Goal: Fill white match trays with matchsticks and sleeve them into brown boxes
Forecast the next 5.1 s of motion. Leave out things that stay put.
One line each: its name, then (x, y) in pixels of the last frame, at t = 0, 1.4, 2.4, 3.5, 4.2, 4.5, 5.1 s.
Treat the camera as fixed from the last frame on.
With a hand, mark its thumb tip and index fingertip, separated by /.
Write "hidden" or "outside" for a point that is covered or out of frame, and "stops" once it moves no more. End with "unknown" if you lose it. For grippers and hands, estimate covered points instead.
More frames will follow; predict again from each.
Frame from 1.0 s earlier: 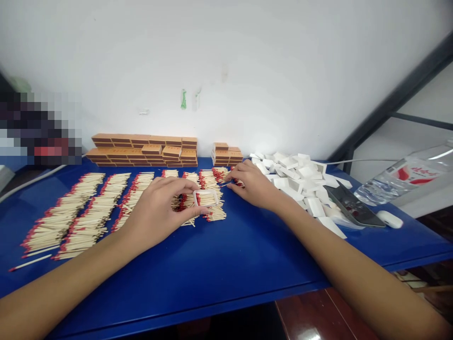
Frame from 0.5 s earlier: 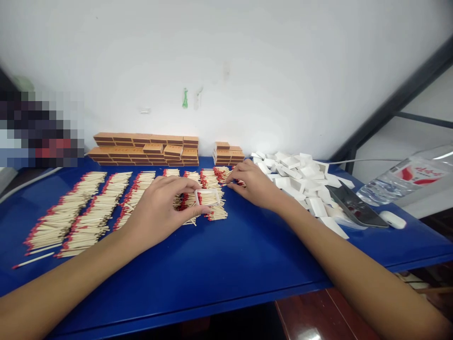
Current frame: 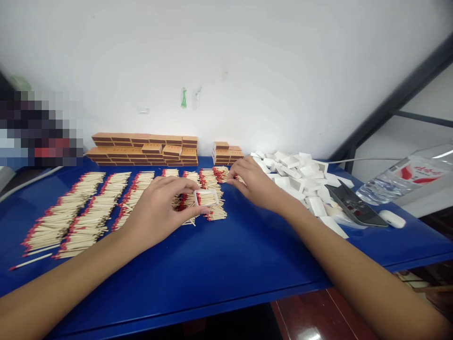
small bunch of red-tipped matchsticks: (226, 181) (228, 182) (227, 186) (211, 194) (205, 203) (208, 200) hidden
left hand: (210, 208)/(197, 190) (210, 207)/(197, 190) (209, 207)/(199, 191) (211, 211)/(201, 195) (212, 210)/(203, 199) (211, 211)/(201, 196) (212, 208)/(199, 191)
right hand: (230, 179)/(231, 183) (231, 182)/(223, 182) (228, 185)/(232, 188) (217, 189)/(218, 194) (210, 206)/(200, 209) (214, 202)/(206, 202) (233, 184)/(235, 186)

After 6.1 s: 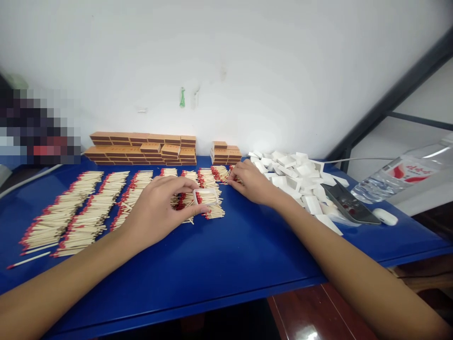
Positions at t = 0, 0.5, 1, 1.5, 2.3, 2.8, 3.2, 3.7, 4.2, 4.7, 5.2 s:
small bunch of red-tipped matchsticks: (227, 180) (229, 184) (226, 183) (225, 183) (226, 184) (225, 183) (225, 185) (221, 181) (207, 193) hidden hidden
right hand: (229, 180)/(231, 184) (232, 183)/(234, 185) (228, 183)/(232, 187) (227, 181)/(229, 184) (227, 182)/(229, 186) (227, 182)/(230, 186) (227, 184)/(230, 185) (226, 178)/(228, 183) (214, 190)/(212, 193) (232, 180)/(231, 181) (233, 185)/(234, 188)

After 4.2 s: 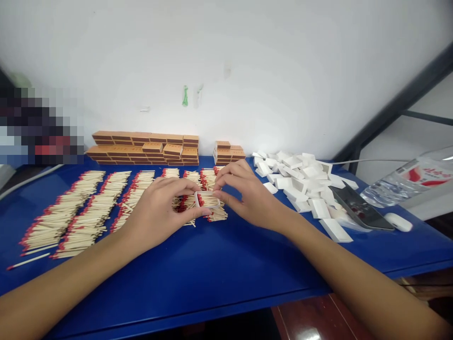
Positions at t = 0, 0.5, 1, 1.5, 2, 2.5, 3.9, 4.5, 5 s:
small bunch of red-tipped matchsticks: hidden hidden (231, 187) (229, 189) (211, 196) hidden hidden hidden hidden
small bunch of red-tipped matchsticks: hidden hidden hidden hidden hidden hidden (228, 184) (221, 188) (218, 187)
right hand: (217, 192)/(215, 194) (235, 181)/(234, 182) (237, 187)/(237, 190) (233, 186)/(235, 190) (216, 194)/(216, 198) (233, 176)/(232, 178) (234, 182)/(237, 186) (225, 186)/(228, 190) (224, 188)/(226, 191)

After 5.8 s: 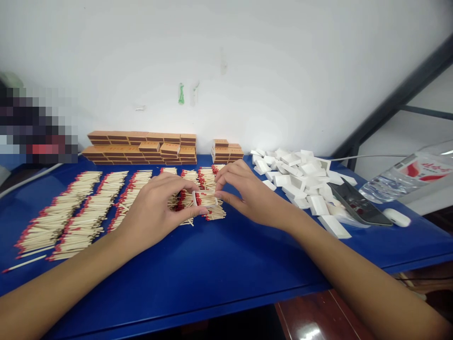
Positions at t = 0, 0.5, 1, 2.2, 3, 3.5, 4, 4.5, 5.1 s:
small bunch of red-tipped matchsticks: hidden hidden (224, 178) (223, 178) (223, 179) (223, 183) (205, 200) hidden hidden
right hand: (218, 193)/(220, 197) (213, 198)/(215, 201) (231, 177)/(228, 179) (227, 177)/(228, 181) (230, 179)/(227, 179) (227, 182)/(230, 185) (208, 200)/(211, 203) (235, 174)/(232, 176) (230, 179)/(231, 181)

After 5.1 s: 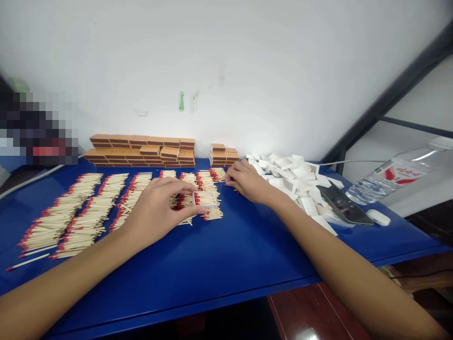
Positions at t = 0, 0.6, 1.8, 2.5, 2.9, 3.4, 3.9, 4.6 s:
small bunch of red-tipped matchsticks: (226, 182) (219, 184) (206, 193) (206, 198) (207, 198) hidden hidden hidden
right hand: (227, 182)/(228, 184) (222, 183)/(223, 184) (211, 193)/(212, 195) (209, 197)/(211, 197) (209, 196)/(209, 199) (218, 181)/(218, 187) (252, 169)/(254, 172) (237, 153)/(241, 158)

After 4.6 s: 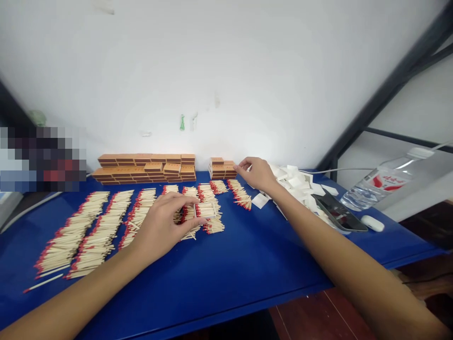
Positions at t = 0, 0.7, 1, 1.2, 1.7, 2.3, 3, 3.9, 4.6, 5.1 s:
white match tray: (205, 211) (205, 207) (194, 197) (194, 195) (194, 195) (194, 195) (193, 197) hidden hidden hidden
brown matchbox sleeve: (188, 168) (189, 169) (204, 166) (210, 189) (212, 191) (213, 191) (209, 196) (200, 214) (201, 200) (186, 188)
left hand: (207, 219)/(200, 204) (205, 215)/(197, 201) (197, 203)/(187, 194) (195, 202)/(185, 193) (195, 202)/(185, 192) (194, 203)/(185, 191) (198, 206)/(188, 194) (207, 231)/(193, 212) (199, 209)/(193, 198) (188, 196)/(180, 194)
right hand: (236, 167)/(240, 171) (187, 166)/(197, 172) (208, 160)/(215, 170) (215, 179)/(226, 191) (215, 180)/(224, 194) (215, 182)/(223, 195) (210, 188)/(217, 201) (202, 201)/(190, 199) (203, 210)/(193, 196) (203, 173)/(203, 169)

